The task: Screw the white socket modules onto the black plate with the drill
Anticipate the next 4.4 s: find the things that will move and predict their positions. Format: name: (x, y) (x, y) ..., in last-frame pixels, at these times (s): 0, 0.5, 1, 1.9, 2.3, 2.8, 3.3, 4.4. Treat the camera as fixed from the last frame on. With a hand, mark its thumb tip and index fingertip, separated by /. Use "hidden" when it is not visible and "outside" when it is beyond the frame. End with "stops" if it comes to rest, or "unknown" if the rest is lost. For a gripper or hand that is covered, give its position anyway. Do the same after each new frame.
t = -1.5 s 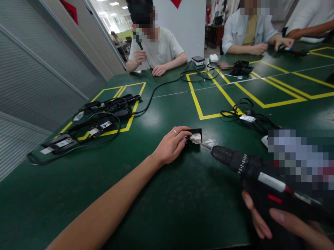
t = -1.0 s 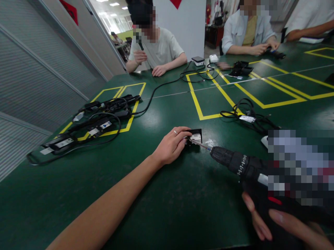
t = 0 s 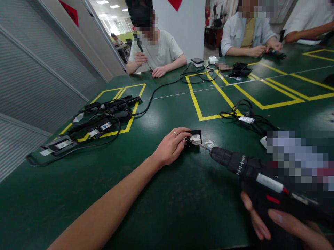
right hand: (269, 205)/(248, 203) (266, 206)/(248, 204) (266, 207)/(248, 205) (265, 206)/(249, 204) (265, 207)/(249, 208) (263, 206)/(249, 209) (266, 206)/(249, 205) (263, 209)/(245, 208)

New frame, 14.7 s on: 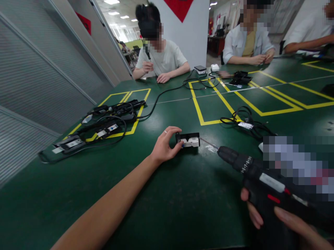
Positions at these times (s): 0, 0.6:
small socket module: (178, 138) (165, 131)
left hand: (182, 142)/(182, 131) (171, 133)/(169, 125)

